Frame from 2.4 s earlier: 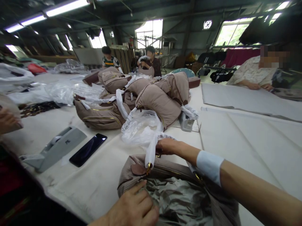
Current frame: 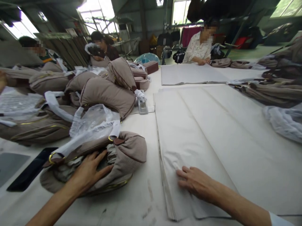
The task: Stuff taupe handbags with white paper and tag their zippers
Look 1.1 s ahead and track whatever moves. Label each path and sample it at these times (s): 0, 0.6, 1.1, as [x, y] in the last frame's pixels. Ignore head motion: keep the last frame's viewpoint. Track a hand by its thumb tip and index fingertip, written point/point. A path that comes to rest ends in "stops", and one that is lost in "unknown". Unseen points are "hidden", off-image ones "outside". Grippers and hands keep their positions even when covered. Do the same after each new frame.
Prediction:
large white paper sheet: [222, 144] [213, 143] [208, 139]
left hand: [108, 163]/[106, 151] [210, 216]/[197, 191] [197, 210]/[191, 196]
right hand: [184, 186]/[183, 189] [188, 175]/[184, 174] [186, 168]/[186, 170]

